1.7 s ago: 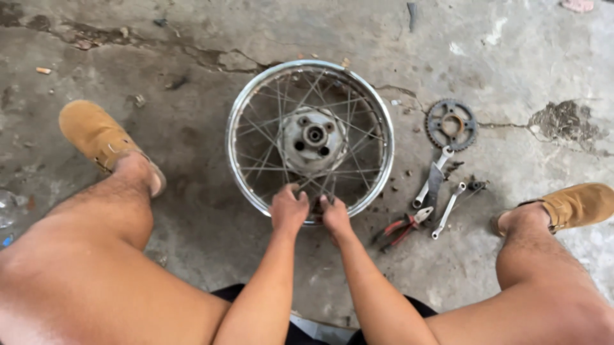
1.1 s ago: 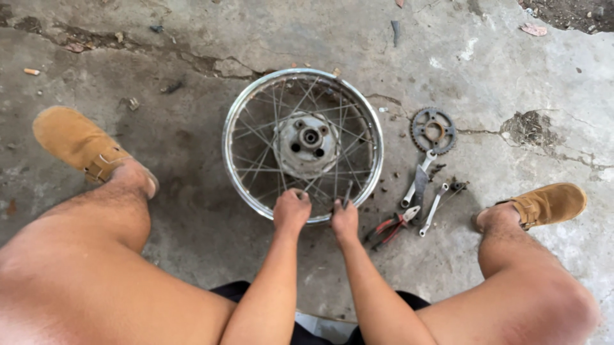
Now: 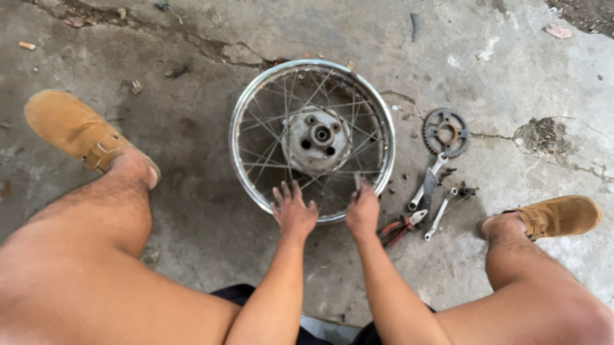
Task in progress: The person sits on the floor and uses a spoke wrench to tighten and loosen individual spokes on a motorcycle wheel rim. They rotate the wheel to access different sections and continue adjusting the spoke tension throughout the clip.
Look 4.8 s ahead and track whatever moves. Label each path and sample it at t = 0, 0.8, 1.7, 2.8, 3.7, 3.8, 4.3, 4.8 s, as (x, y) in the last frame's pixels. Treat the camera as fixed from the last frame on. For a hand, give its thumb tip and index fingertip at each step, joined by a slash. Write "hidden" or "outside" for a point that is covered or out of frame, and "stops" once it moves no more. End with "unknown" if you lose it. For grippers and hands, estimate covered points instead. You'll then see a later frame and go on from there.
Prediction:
spoked motorcycle wheel rim: (313, 141) (311, 145) (307, 148) (314, 155) (313, 154) (313, 155) (316, 155) (319, 152)
small spoke wrench: (358, 185) (334, 198) (343, 188) (337, 208) (335, 211) (337, 210) (313, 218) (310, 208)
left hand: (313, 205)/(294, 184) (303, 196)/(283, 176) (332, 202)/(309, 186) (311, 205)/(307, 203) (309, 214)/(307, 211) (307, 206)/(302, 208) (296, 198)/(296, 201) (288, 201)/(290, 202)
right hand: (354, 192)/(357, 184) (341, 213)/(340, 202) (352, 206)/(351, 187) (334, 215)/(334, 208) (332, 217)/(328, 213) (332, 215)/(328, 212) (317, 230)/(311, 221) (313, 220)/(315, 212)

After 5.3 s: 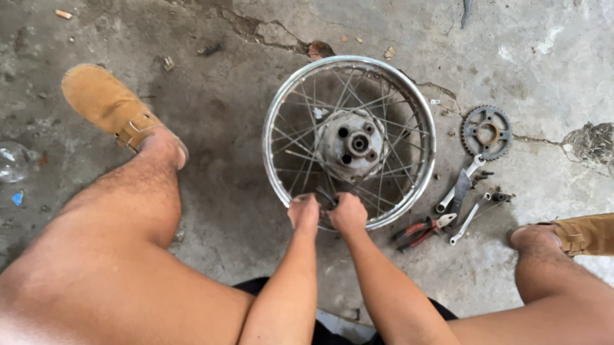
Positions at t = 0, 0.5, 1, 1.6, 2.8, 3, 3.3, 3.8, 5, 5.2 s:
spoked motorcycle wheel rim: (349, 143) (345, 148) (338, 149) (335, 154) (348, 153) (348, 152) (343, 151) (350, 149) (341, 151) (340, 151)
small spoke wrench: (328, 197) (349, 209) (360, 212) (346, 229) (339, 223) (344, 221) (346, 219) (341, 221) (353, 226) (355, 228)
left hand: (313, 196)/(314, 201) (313, 197)/(314, 197) (328, 202)/(324, 202) (324, 215)/(326, 210) (326, 213)/(326, 210) (327, 213)/(328, 210) (327, 212)/(328, 208) (328, 210)/(331, 210) (332, 237)/(324, 210) (333, 237)/(323, 210)
right hand: (332, 211)/(332, 204) (342, 213)/(346, 208) (358, 212)/(358, 212) (350, 235)/(351, 234) (341, 228)/(347, 228) (343, 227)/(348, 225) (344, 226)/(351, 222) (342, 227)/(349, 226) (350, 229)/(358, 229) (352, 229)/(352, 229)

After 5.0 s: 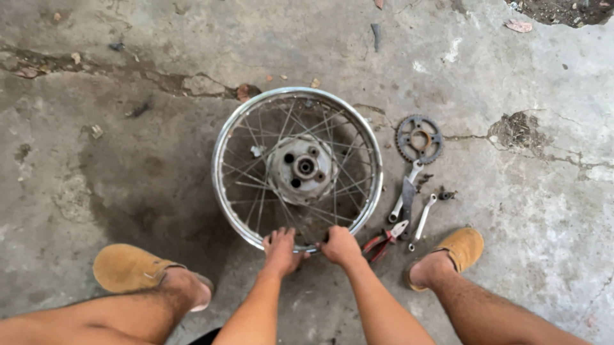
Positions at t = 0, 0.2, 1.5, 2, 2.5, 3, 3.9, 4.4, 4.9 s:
left hand: (305, 256)/(292, 230) (305, 256)/(291, 231) (312, 253)/(297, 231) (315, 254)/(300, 231) (318, 253)/(297, 230) (318, 252)/(297, 229) (316, 255)/(300, 230) (324, 246)/(302, 226) (327, 246)/(305, 226)
right hand: (319, 244)/(328, 242) (322, 244)/(323, 243) (325, 244)/(321, 240) (324, 250)/(321, 249) (329, 244)/(328, 242) (327, 245)/(329, 248) (322, 245)/(322, 247) (330, 239)/(337, 246) (332, 237)/(333, 243)

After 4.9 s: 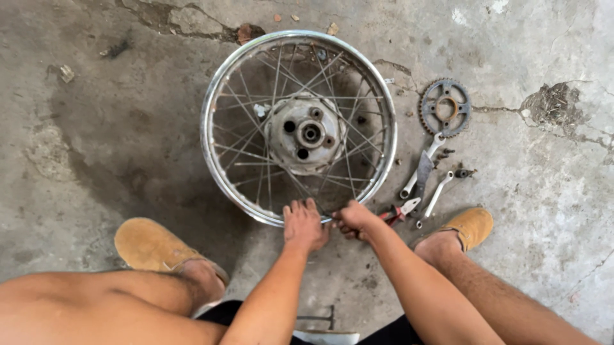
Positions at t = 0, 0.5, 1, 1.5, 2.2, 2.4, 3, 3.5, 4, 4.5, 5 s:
spoked motorcycle wheel rim: (298, 129) (299, 132) (302, 133) (313, 143) (312, 164) (306, 169) (291, 167) (296, 152) (303, 143) stops
small spoke wrench: (332, 216) (330, 219) (343, 208) (331, 222) (345, 224) (358, 225) (356, 218) (358, 213) (369, 212) (363, 211) (351, 222)
left hand: (328, 226)/(306, 202) (320, 222)/(308, 204) (340, 229)/(313, 202) (326, 235)/(294, 191) (317, 261)/(301, 217) (321, 258)/(299, 220) (328, 260)/(312, 220) (305, 242)/(308, 189) (337, 238)/(310, 189) (339, 242)/(308, 194) (341, 240)/(308, 194)
right hand: (334, 215)/(335, 222) (328, 224)/(330, 231) (343, 213)/(352, 215) (330, 227)/(334, 225) (339, 232)/(342, 228) (360, 235)/(361, 228) (361, 227)/(361, 225) (361, 222)/(361, 219) (369, 218)/(367, 216) (364, 216)/(365, 217) (353, 219)/(346, 232)

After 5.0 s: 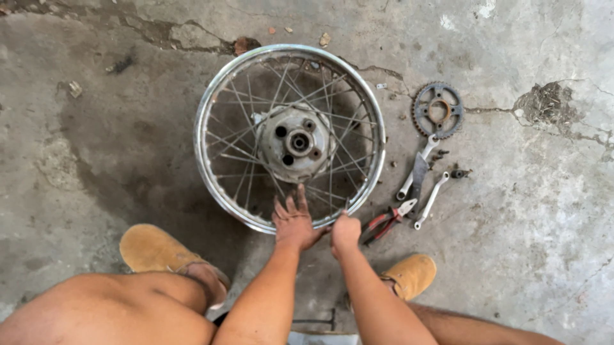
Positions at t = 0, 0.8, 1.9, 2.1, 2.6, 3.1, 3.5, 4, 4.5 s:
spoked motorcycle wheel rim: (290, 139) (287, 139) (289, 135) (284, 142) (281, 134) (278, 131) stops
small spoke wrench: (342, 215) (350, 203) (348, 203) (345, 203) (353, 190) (347, 188) (337, 197) (340, 199) (350, 184)
left hand: (329, 230)/(298, 187) (330, 228)/(298, 185) (318, 214)/(304, 183) (318, 206)/(316, 175) (317, 198)/(315, 169) (329, 212)/(318, 173) (317, 221)/(324, 180) (327, 221)/(326, 177) (325, 220)/(325, 175)
right hand: (343, 212)/(337, 224) (348, 209)/(353, 213) (345, 206)/(350, 205) (342, 207)/(345, 210) (359, 192)/(362, 194) (348, 187)/(356, 189) (334, 203)/(345, 201) (341, 204)/(343, 202) (349, 185)/(359, 191)

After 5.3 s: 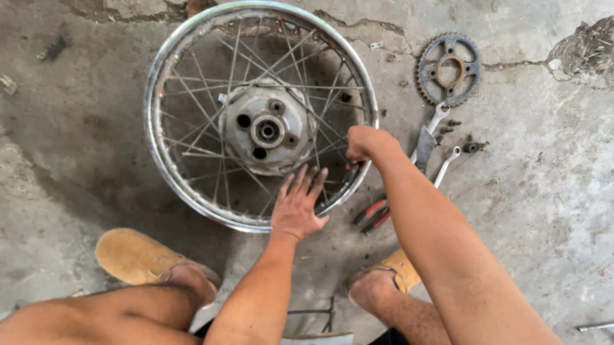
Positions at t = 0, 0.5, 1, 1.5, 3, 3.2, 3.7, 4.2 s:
small spoke wrench: (351, 163) (347, 152) (346, 132) (336, 131) (357, 175) (355, 176) (355, 165) (352, 162)
right hand: (354, 166)/(360, 162) (342, 151)/(354, 149) (337, 130)/(349, 142) (330, 121)/(339, 132) (357, 184)/(366, 180) (359, 186)/(367, 185) (356, 165)/(369, 156) (356, 165)/(355, 146)

